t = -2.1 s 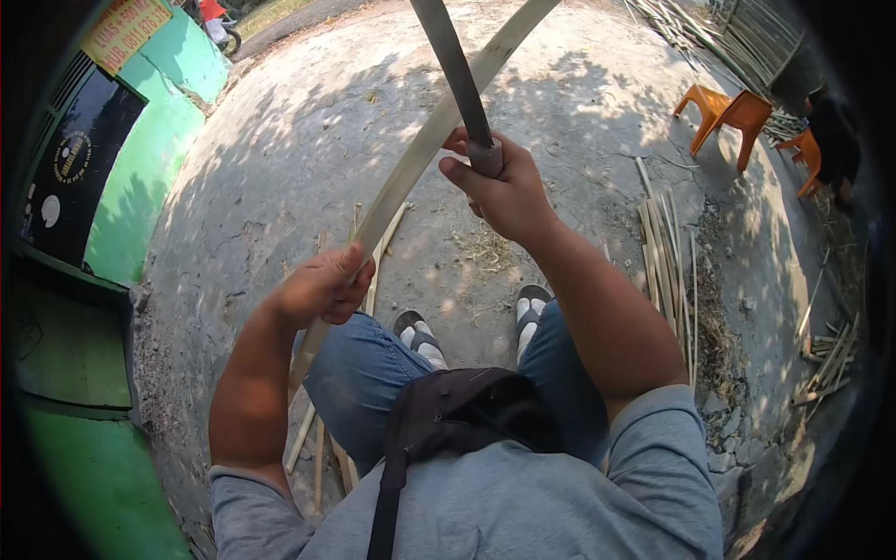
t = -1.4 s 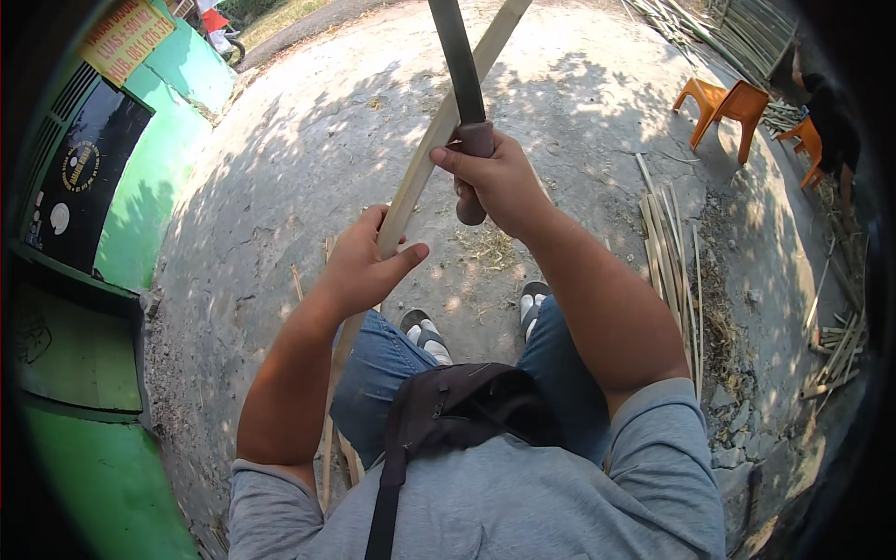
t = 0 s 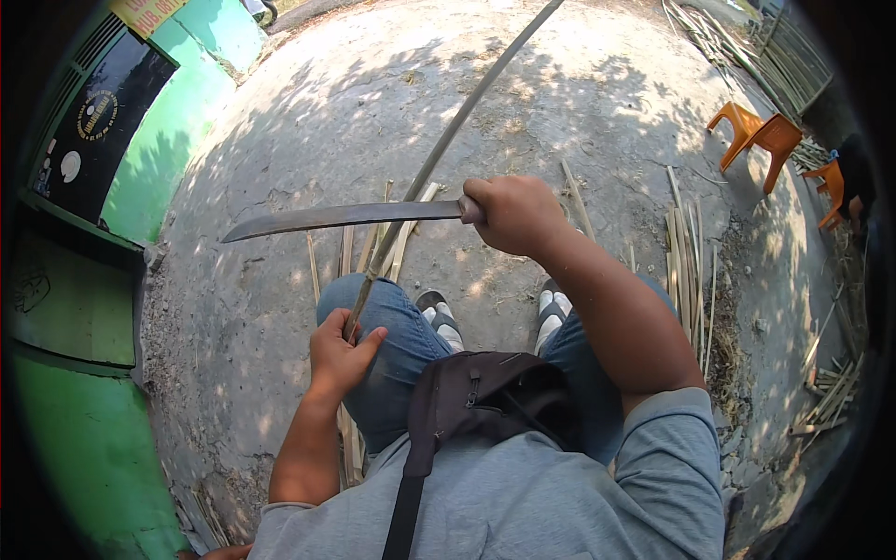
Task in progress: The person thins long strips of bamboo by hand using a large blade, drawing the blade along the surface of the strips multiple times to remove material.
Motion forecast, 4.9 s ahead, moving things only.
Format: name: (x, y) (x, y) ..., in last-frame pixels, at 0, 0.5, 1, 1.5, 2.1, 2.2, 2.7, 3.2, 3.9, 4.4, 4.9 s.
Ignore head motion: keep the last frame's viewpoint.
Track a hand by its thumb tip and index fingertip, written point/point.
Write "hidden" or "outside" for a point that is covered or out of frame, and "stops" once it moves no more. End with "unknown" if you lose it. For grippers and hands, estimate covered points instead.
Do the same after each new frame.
machete with wooden handle: (367, 213) (364, 171) (393, 133) (371, 188) (352, 213) (356, 209) (363, 206) (358, 215) (360, 181) (363, 181) (365, 168)
long bamboo strip: (431, 161) (425, 154) (445, 156) (449, 162) (404, 154) (409, 148) (412, 172) (412, 170) (416, 169) (418, 166) (416, 154)
right hand: (474, 206)/(482, 201) (473, 178)/(483, 180) (493, 157)/(504, 161) (475, 184)/(489, 183) (459, 202)/(470, 202) (459, 206)/(469, 205) (466, 202)/(474, 200) (458, 213)/(467, 209) (462, 193)/(476, 193) (475, 190)/(478, 192) (475, 180)/(483, 181)

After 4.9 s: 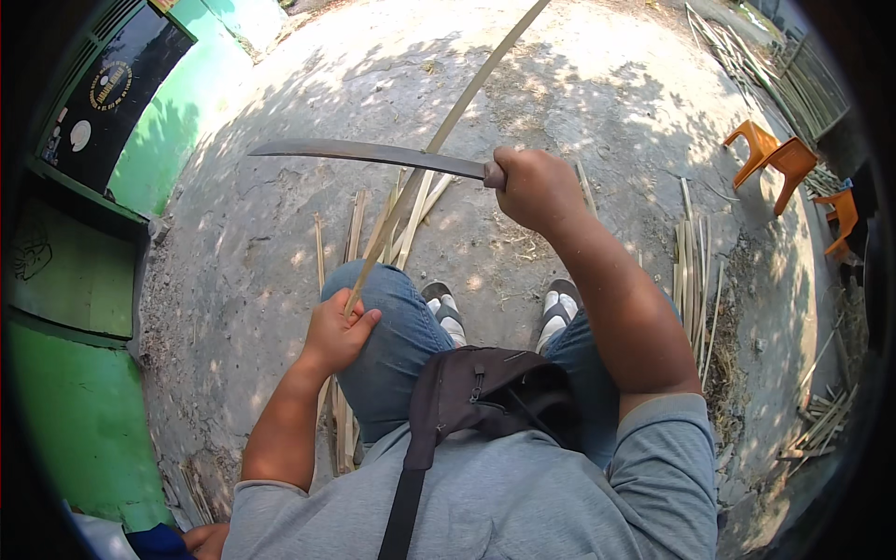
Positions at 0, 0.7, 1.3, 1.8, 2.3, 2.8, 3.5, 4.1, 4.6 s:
machete with wooden handle: (384, 154) (385, 162) (397, 153) (437, 115) (401, 115) (385, 159) (361, 244) (352, 268) (355, 269)
long bamboo strip: (435, 144) (429, 144) (434, 139) (448, 137) (448, 149) (415, 151) (402, 211) stops
left hand: (378, 312)/(358, 317) (362, 291)/(356, 312) (361, 291)/(359, 310) (362, 290)/(364, 300) (353, 312)/(346, 293) (333, 366)/(337, 373) (366, 385)/(346, 385) (347, 373)/(341, 382) (348, 373)/(343, 382)
right hand: (494, 174)/(502, 177) (495, 188)/(502, 187) (507, 185)/(506, 184) (537, 167)/(540, 164) (525, 164)/(532, 168) (512, 181)/(521, 183) (468, 242)/(476, 239) (463, 255)/(469, 251) (458, 258)/(461, 259)

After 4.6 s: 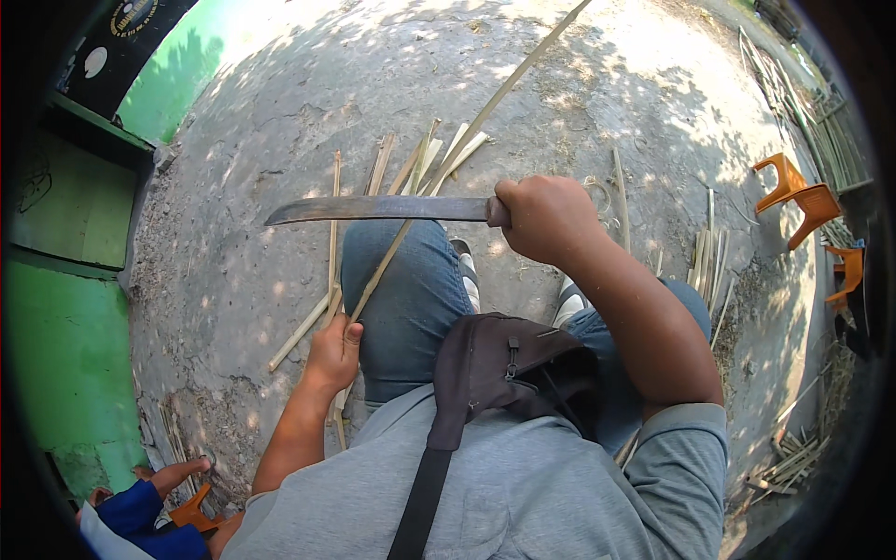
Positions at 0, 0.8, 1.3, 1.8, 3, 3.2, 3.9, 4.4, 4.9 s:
machete with wooden handle: (392, 207) (415, 137) (412, 148) (440, 131) (423, 156) (414, 155) (404, 189) (422, 151) (412, 159)
long bamboo strip: (451, 157) (453, 159) (457, 147) (462, 154) (461, 140) (455, 139) (466, 132) (475, 123) (462, 144)
right hand: (508, 214)/(510, 216) (518, 178)/(527, 180) (524, 183)/(527, 183) (545, 178)/(544, 176) (535, 185)/(553, 176) (534, 182)/(542, 179) (526, 192)/(534, 188) (542, 184)/(546, 180) (530, 182)/(534, 180)

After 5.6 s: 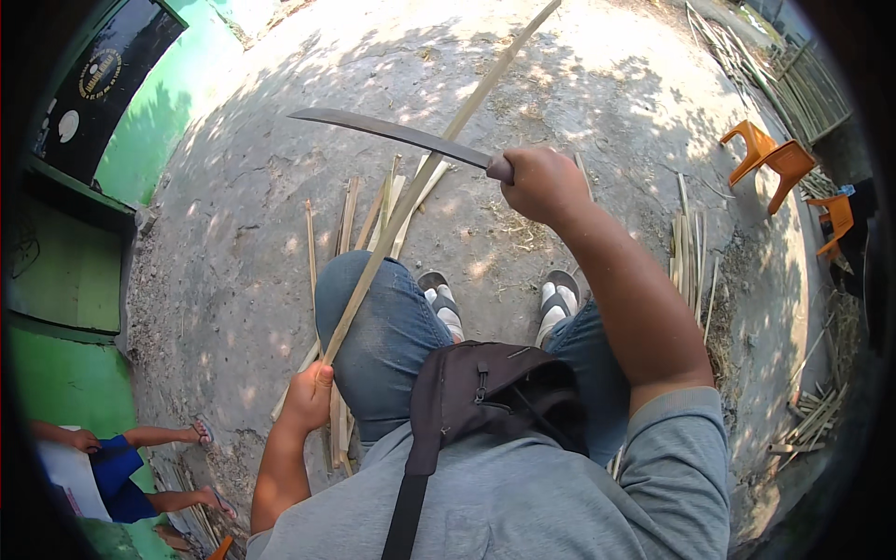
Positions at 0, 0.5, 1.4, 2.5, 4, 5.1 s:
machete with wooden handle: (406, 134) (374, 191) (373, 181) (364, 214) (376, 182) (413, 126)
long bamboo strip: (424, 174) (422, 168) (438, 160) (423, 179) (420, 197) (424, 182)
right hand: (505, 173)/(510, 174) (487, 194)/(491, 193) (482, 192)/(488, 193) (473, 211)/(479, 210) (487, 185)/(491, 186) (512, 164)/(517, 165)

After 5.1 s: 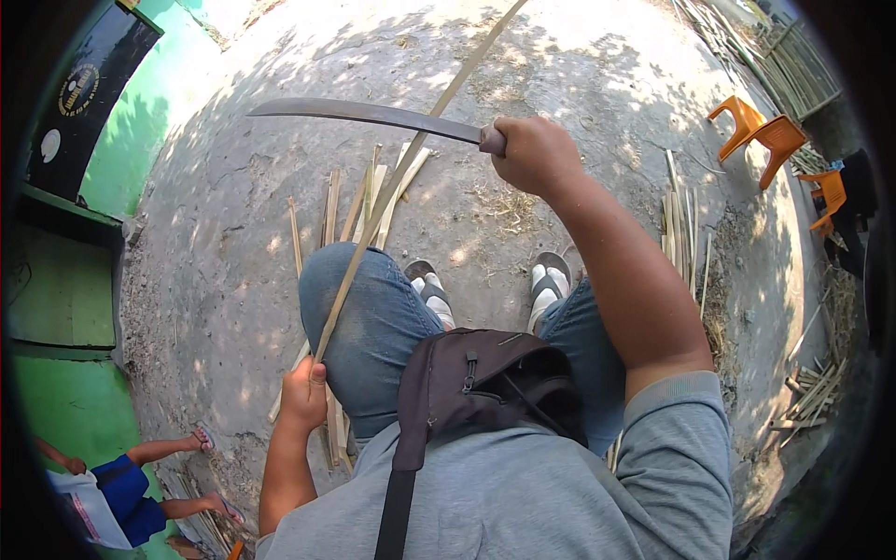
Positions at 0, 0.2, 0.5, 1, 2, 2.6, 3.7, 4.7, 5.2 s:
machete with wooden handle: (384, 115) (351, 160) (399, 108) (390, 101) (401, 88) (423, 61) (411, 76) (361, 172) (360, 185)
long bamboo strip: (400, 171) (390, 177) (410, 170) (408, 170) (422, 150) (422, 142) (425, 137) (411, 149) (410, 160)
right hand: (488, 146)/(493, 146) (476, 174)/(476, 172) (506, 144)/(510, 145) (497, 143)/(501, 144) (523, 118)/(530, 117) (540, 85)/(546, 90) (537, 108)/(546, 107) (489, 175)/(501, 170) (484, 177)/(493, 174)

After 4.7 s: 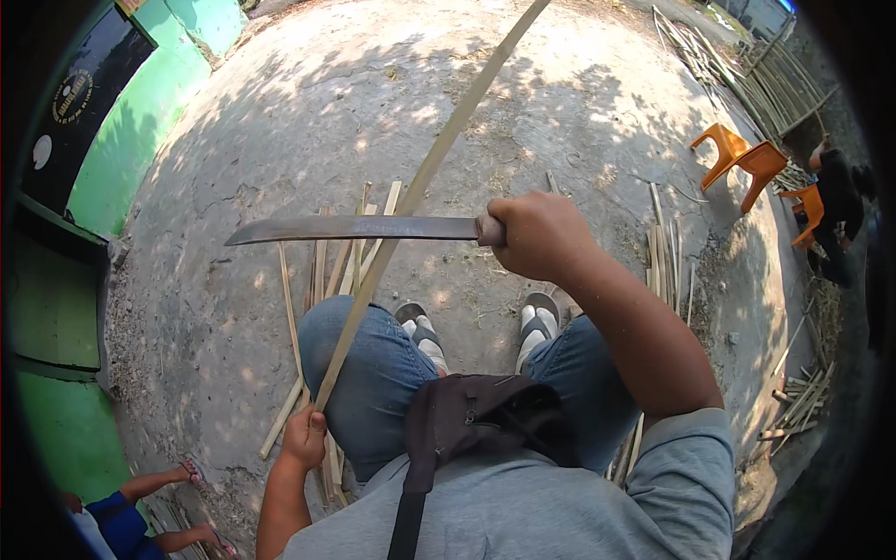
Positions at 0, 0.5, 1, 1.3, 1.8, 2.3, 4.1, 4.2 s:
machete with wooden handle: (370, 227) (366, 238) (364, 228) (410, 129) (359, 232) (362, 200) (334, 258) (335, 264)
long bamboo strip: (413, 196) (413, 207) (409, 205) (412, 204) (408, 197) (396, 220) (389, 212) (392, 211)
right hand: (496, 234)/(507, 229) (489, 234)/(498, 230) (495, 240)/(500, 234) (515, 181)/(517, 179) (478, 215)/(485, 210) (482, 208)/(489, 203) (461, 239)/(463, 238) (457, 246)/(459, 244)

